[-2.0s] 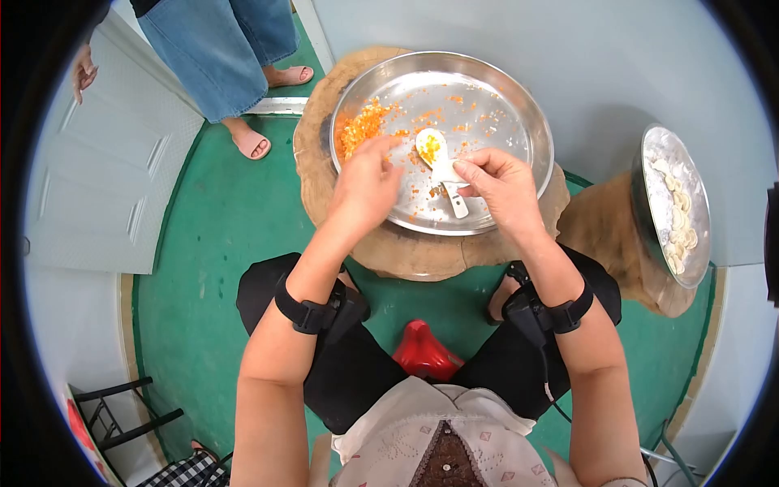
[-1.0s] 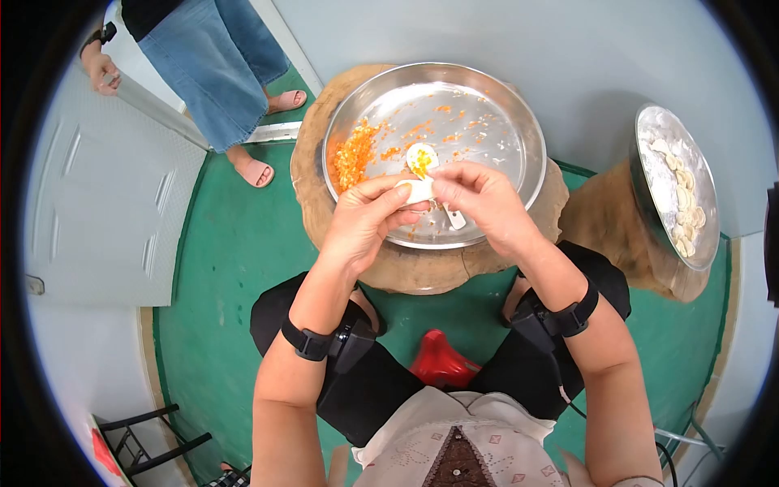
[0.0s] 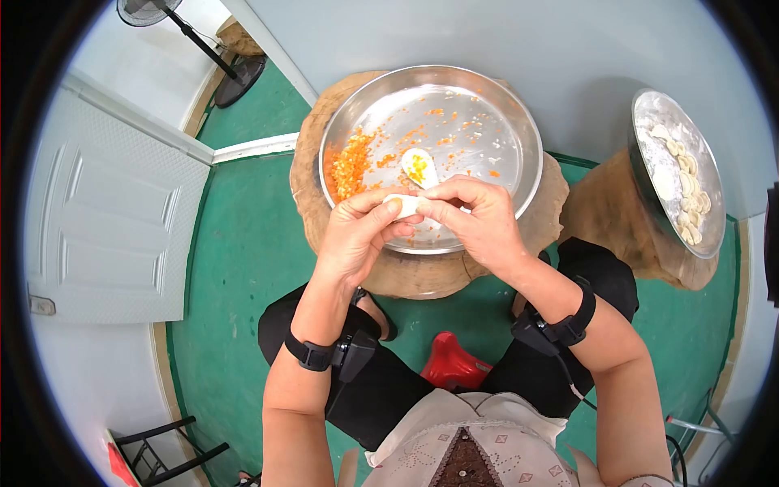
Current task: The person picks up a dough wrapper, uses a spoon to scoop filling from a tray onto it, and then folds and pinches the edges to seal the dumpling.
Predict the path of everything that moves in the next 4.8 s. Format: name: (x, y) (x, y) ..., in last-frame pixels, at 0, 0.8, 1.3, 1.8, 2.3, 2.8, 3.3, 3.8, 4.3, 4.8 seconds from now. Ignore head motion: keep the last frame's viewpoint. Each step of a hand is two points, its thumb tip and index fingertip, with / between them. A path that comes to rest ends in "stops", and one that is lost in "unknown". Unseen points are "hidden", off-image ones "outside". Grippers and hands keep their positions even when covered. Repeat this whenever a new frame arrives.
white dough dumpling: (404, 205) (409, 202) (412, 204) (414, 219) (413, 222) (413, 209) (411, 202) (408, 189) (405, 197) (389, 202)
left hand: (394, 201)/(407, 191) (394, 198)/(405, 192) (396, 200)/(411, 196) (410, 211)/(419, 200) (422, 229)/(426, 206) (407, 209)/(414, 198) (400, 200)/(405, 187) (413, 207)/(415, 185) (413, 207)/(415, 193) (416, 202)/(404, 191)
right hand: (426, 206)/(424, 202) (439, 184)/(436, 208) (431, 193)/(435, 218) (425, 201)/(439, 215) (424, 202)/(433, 214) (430, 188)/(432, 214) (415, 206)/(411, 199) (421, 197)/(417, 189) (426, 210)/(427, 200) (415, 219)/(414, 210)

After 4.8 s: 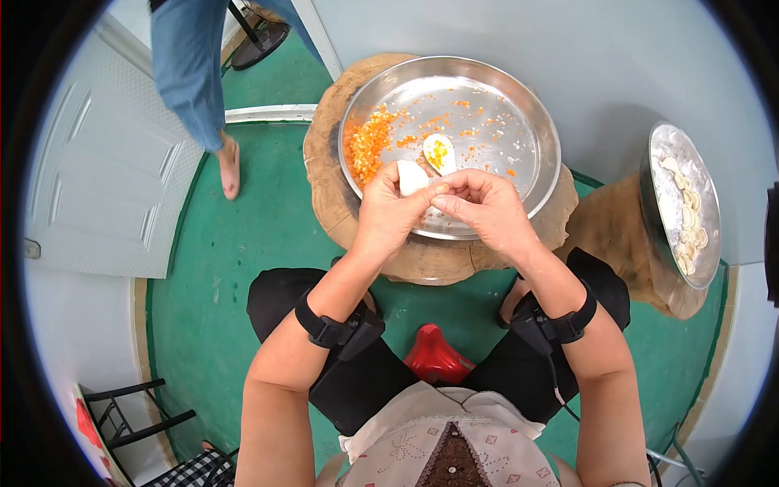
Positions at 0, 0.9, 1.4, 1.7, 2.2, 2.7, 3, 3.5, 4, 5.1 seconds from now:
white dough dumpling: (414, 179) (410, 179) (416, 193) (424, 200) (424, 201) (420, 201) (422, 200) (426, 204) (425, 205) (430, 201)
left hand: (442, 184)/(430, 171) (427, 187)/(427, 180) (435, 203)/(441, 186) (440, 209)/(447, 192) (442, 213)/(447, 200) (434, 212)/(440, 199) (438, 212)/(443, 200) (438, 216)/(442, 206) (438, 216)/(442, 205) (449, 212)/(444, 215)

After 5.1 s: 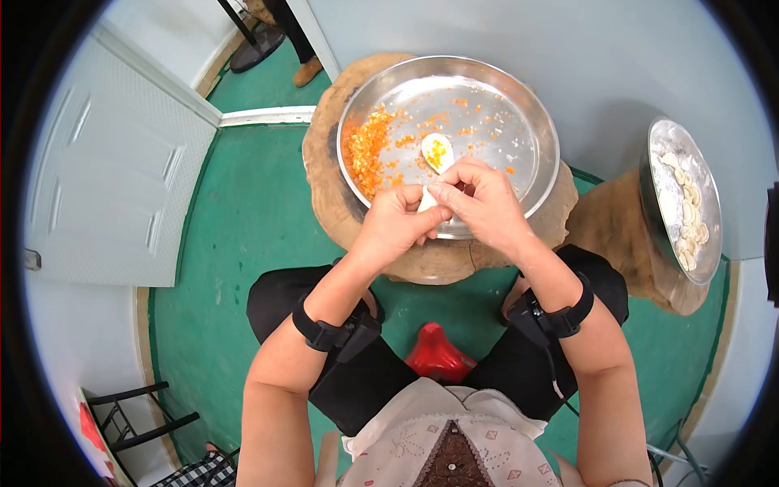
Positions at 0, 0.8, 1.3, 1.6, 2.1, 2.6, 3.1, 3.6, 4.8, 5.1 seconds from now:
white dough dumpling: (428, 200) (434, 181) (422, 179) (428, 175) (425, 171) (421, 165) (422, 162) (426, 167) (427, 172) (427, 173)
left hand: (447, 210)/(443, 214) (443, 191)/(445, 190) (423, 170)/(427, 169) (420, 168)/(429, 167) (412, 166)/(419, 161) (410, 166)/(418, 159) (407, 165)/(414, 159) (415, 173)/(421, 164) stops
right hand: (437, 188)/(442, 194) (440, 169)/(437, 172) (436, 168)/(434, 182) (440, 168)/(440, 181) (439, 168)/(441, 192) (437, 172)/(439, 197) (457, 160)/(449, 186) (446, 168)/(444, 192) (445, 173)/(450, 194) (444, 179)/(453, 196)

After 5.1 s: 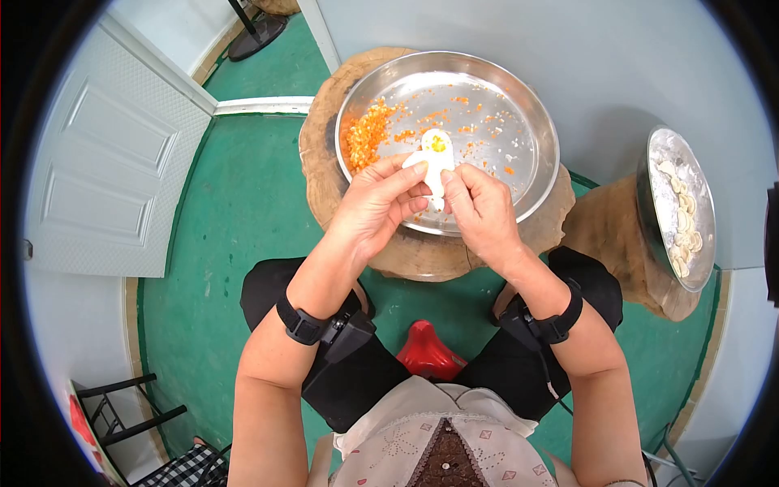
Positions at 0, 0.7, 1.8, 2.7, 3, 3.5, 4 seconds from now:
left hand: (419, 166)/(428, 158) (416, 170)/(426, 166) (418, 173)/(426, 160) (421, 177)/(425, 159) (420, 175)/(426, 160) (430, 186)/(433, 164) (416, 172)/(422, 161)

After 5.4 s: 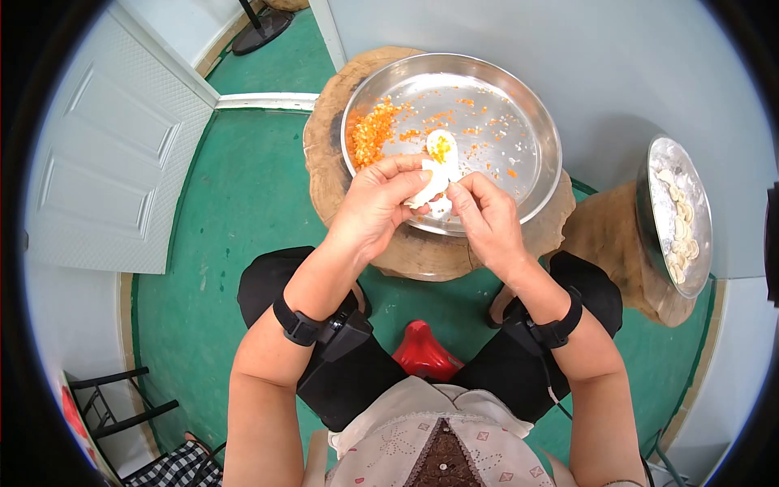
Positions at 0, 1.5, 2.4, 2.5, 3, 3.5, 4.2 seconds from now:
white dough dumpling: (432, 183) (433, 191) (433, 186) (432, 185) (434, 198) stops
left hand: (423, 173)/(433, 163) (431, 180)/(437, 172) (427, 175)/(431, 164) (425, 174)/(429, 164) (437, 187)/(441, 178) (435, 186)/(436, 169) (437, 190)/(440, 176)
right hand: (454, 188)/(456, 198) (447, 193)/(451, 202) (462, 184)/(458, 203) (458, 185)/(457, 201) (450, 194)/(452, 203) (454, 195)/(459, 214) (452, 196)/(456, 208)

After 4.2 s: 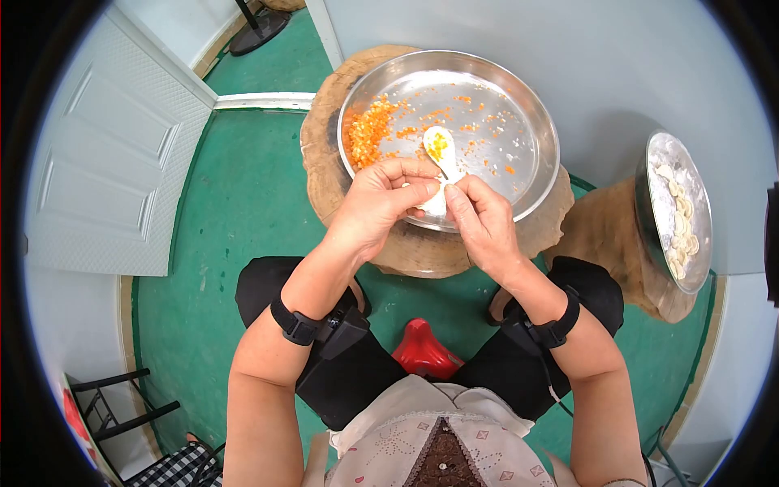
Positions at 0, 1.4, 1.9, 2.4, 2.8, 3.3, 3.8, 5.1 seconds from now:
left hand: (433, 186)/(436, 172) (435, 192)/(436, 168) (424, 186)/(430, 164) (425, 182)/(431, 165) (416, 171)/(423, 160) (427, 179)/(433, 167) (422, 179)/(437, 171) (421, 169)/(442, 173)
right hand: (448, 192)/(453, 204) (452, 196)/(455, 210) (447, 195)/(449, 206) (450, 197)/(453, 207) (455, 185)/(457, 189) (439, 201)/(443, 182) (442, 210)/(435, 178) (446, 209)/(439, 182)

